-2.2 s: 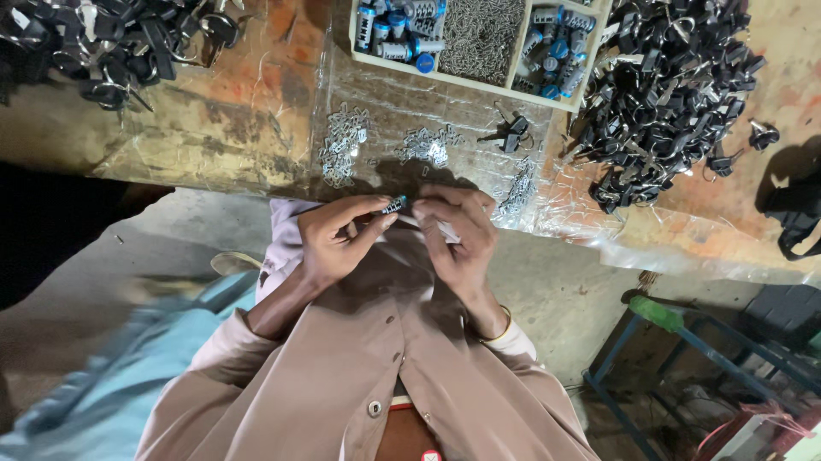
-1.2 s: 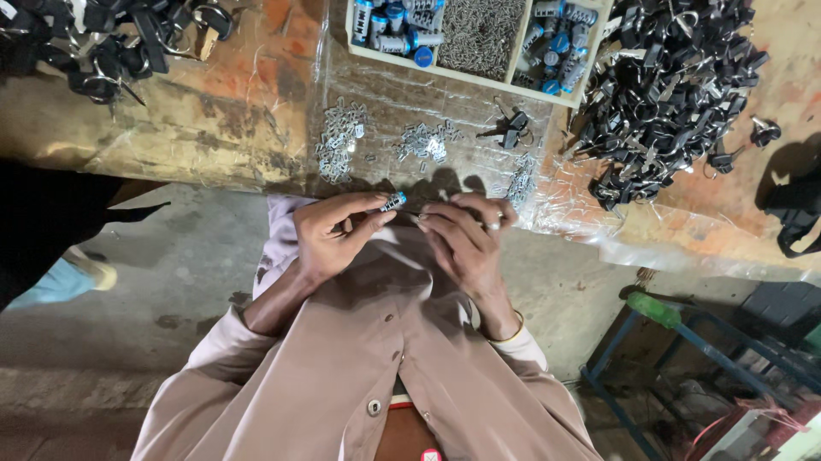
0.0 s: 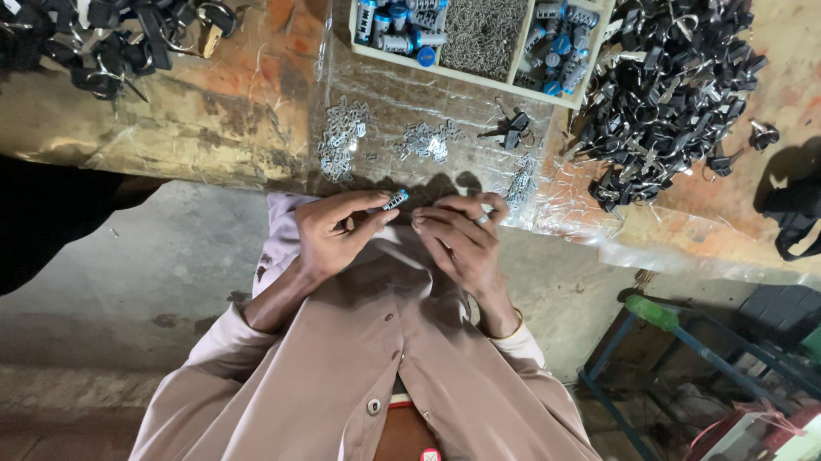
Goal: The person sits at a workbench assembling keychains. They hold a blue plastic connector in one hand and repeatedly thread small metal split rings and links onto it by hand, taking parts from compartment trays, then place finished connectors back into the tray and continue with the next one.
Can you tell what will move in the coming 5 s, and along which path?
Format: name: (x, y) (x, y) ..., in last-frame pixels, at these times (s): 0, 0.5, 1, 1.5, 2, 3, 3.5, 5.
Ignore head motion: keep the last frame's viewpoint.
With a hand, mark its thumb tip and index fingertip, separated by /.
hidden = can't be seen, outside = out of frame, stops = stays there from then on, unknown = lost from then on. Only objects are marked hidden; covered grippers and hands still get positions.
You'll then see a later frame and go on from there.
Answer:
right hand: (417, 231)/(421, 225) (425, 215)/(436, 213) (420, 209)/(423, 200) (409, 209)/(425, 186) (465, 211)/(497, 189) (409, 215)/(438, 194) (501, 176)/(516, 157) (411, 223)/(419, 213)

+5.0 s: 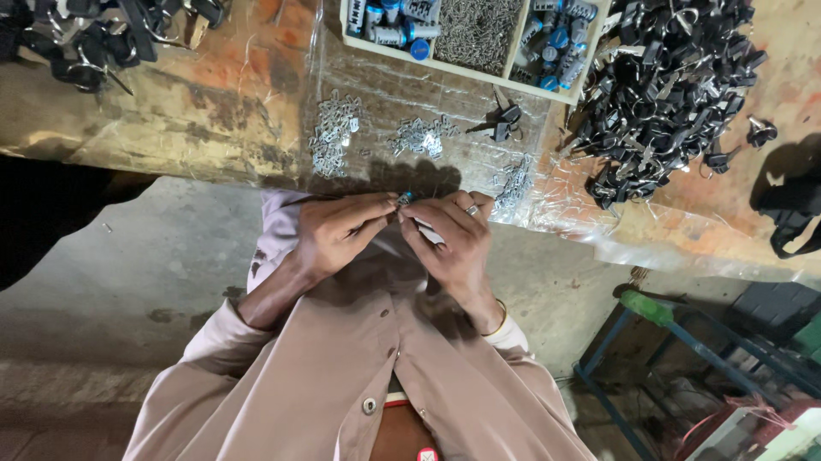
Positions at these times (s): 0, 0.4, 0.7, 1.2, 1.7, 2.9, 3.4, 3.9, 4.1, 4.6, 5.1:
blue-capped lock cylinder: (402, 200) (371, 192) (374, 194) (383, 193) (388, 196) (400, 201) (412, 223) hidden hidden hidden hidden
black-headed keys on a ring: (502, 120) (502, 120) (502, 120) (502, 120) (502, 120) (462, 201) (452, 227) hidden hidden hidden hidden
black-headed keys on a ring: hidden hidden hidden hidden hidden hidden hidden hidden hidden (633, 139) (658, 143)
left hand: (386, 216)/(389, 201) (365, 207)/(354, 190) (367, 208)/(357, 192) (377, 210)/(368, 192) (377, 208)/(377, 189) (386, 202)/(397, 189) (406, 227)/(403, 203) (401, 216)/(398, 203) (400, 223)/(401, 206) (439, 171)/(448, 157) (478, 34)/(487, 30)
right hand: (404, 221)/(411, 211) (390, 198)/(396, 158) (401, 208)/(428, 167) (425, 222)/(417, 213) (397, 212)/(401, 192) (452, 206)/(457, 184) (449, 230)/(445, 216) unknown

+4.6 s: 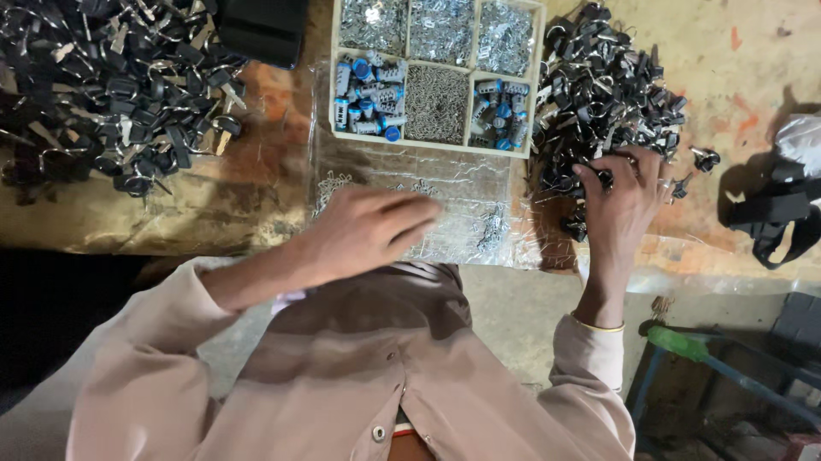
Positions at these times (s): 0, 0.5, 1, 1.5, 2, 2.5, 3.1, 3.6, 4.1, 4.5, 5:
black-headed keys on a ring: (600, 178) (620, 179) (481, 186) (471, 175) (477, 167) stops
blue-capped lock cylinder: hidden hidden hidden (458, 125) (410, 103) (426, 90) (429, 96) stops
left hand: (429, 225)/(435, 213) (449, 113)/(456, 109) (463, 113)/(472, 103) (451, 133)/(445, 116) (416, 113)/(416, 91) (421, 104)/(421, 76) (429, 109)/(424, 86) stops
right hand: (579, 171)/(597, 169) (598, 170)/(613, 165) (484, 192)/(495, 185) (480, 182)/(492, 177) (442, 119)/(448, 111) (453, 82)/(460, 77) (445, 91)/(447, 82) (444, 91)/(446, 82) (447, 88)/(446, 82) (447, 92)/(445, 85) (444, 95)/(444, 83)

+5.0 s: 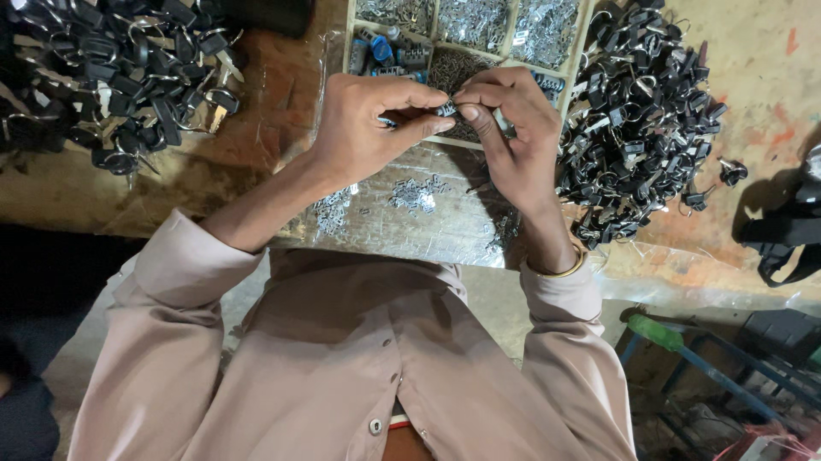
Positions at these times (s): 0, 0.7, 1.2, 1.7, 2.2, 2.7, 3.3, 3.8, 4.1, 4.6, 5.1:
right hand: (461, 106)/(463, 94) (456, 116)/(458, 104) (459, 111)/(459, 97) (471, 102)/(479, 92) (461, 106)/(461, 94) (464, 109)/(461, 93) (469, 104)/(465, 84) (476, 92)/(483, 89) (468, 104)/(472, 94) (474, 101)/(475, 84) (496, 199)/(496, 181)

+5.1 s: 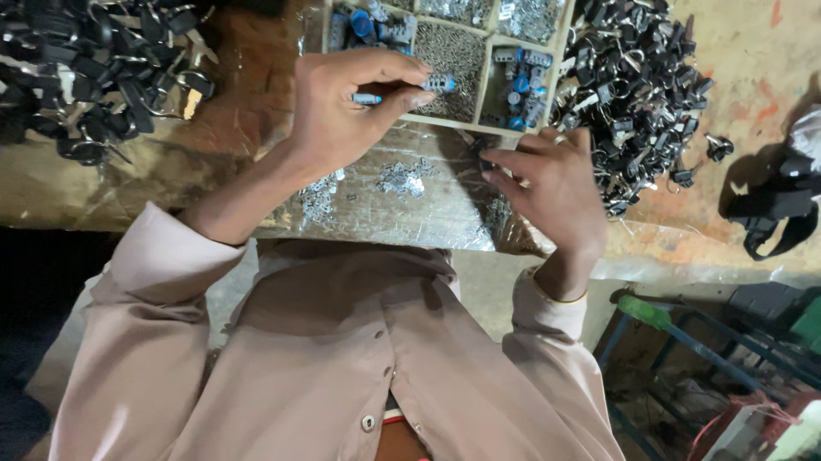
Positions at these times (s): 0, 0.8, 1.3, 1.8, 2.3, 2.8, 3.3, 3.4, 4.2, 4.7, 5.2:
black-headed keys on a ring: (484, 154) (474, 181) stops
blue-capped lock cylinder: (439, 85) (384, 258) (362, 257) (385, 248) (394, 245) (390, 246) (392, 244) (394, 245) (356, 238) (396, 243) (393, 243)
left hand: (425, 90)/(421, 72) (372, 266)/(364, 255) (355, 263)/(349, 247) (376, 259)/(372, 244) (381, 258)/(381, 243) (381, 258)/(377, 243) (384, 258)/(378, 240) (384, 257)/(380, 239) (351, 252)/(340, 238) (388, 256)/(385, 239) (382, 256)/(381, 241)
right hand: (490, 176)/(489, 158) (469, 204)/(488, 188) (393, 259)/(410, 223) (420, 254)/(420, 245) (404, 253)/(427, 231) (448, 250)/(471, 228) (410, 261)/(411, 253) (406, 255)/(412, 246) (388, 261)/(378, 250) (413, 251)/(422, 242) (410, 255)/(411, 240)

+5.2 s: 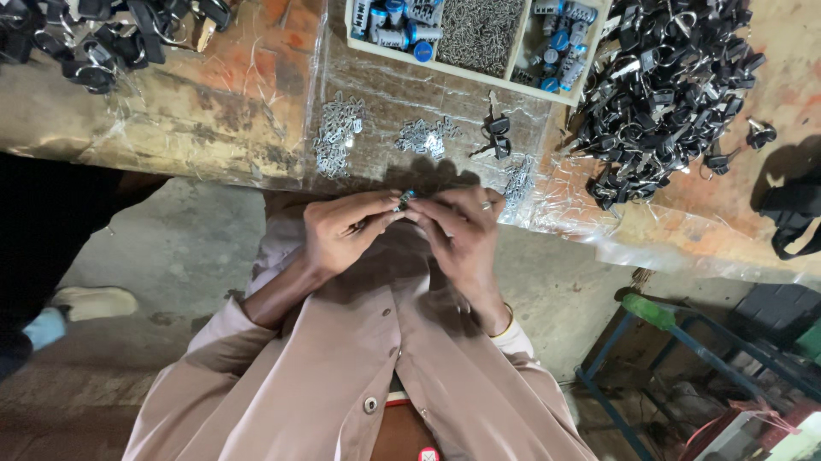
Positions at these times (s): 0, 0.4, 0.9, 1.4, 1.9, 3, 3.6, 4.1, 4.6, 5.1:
blue-capped lock cylinder: (404, 200) (397, 195) (399, 193) (399, 192) (411, 199) (400, 196) (403, 195) (339, 190) (371, 195) (389, 193)
left hand: (392, 214)/(392, 196) (388, 209)/(385, 191) (391, 208)/(386, 190) (393, 207)/(387, 190) (400, 214)/(398, 202) (390, 211)/(386, 193) (385, 208)/(390, 191) (338, 209)/(327, 194) (367, 210)/(356, 193) (383, 208)/(376, 191)
right hand: (421, 213)/(423, 197) (423, 212)/(443, 188) (429, 205)/(442, 187) (417, 203)/(421, 196) (416, 215)/(425, 204) (446, 219)/(451, 212) (406, 210)/(427, 181) (366, 207)/(363, 181) (432, 193)/(439, 176) (401, 205)/(407, 197)

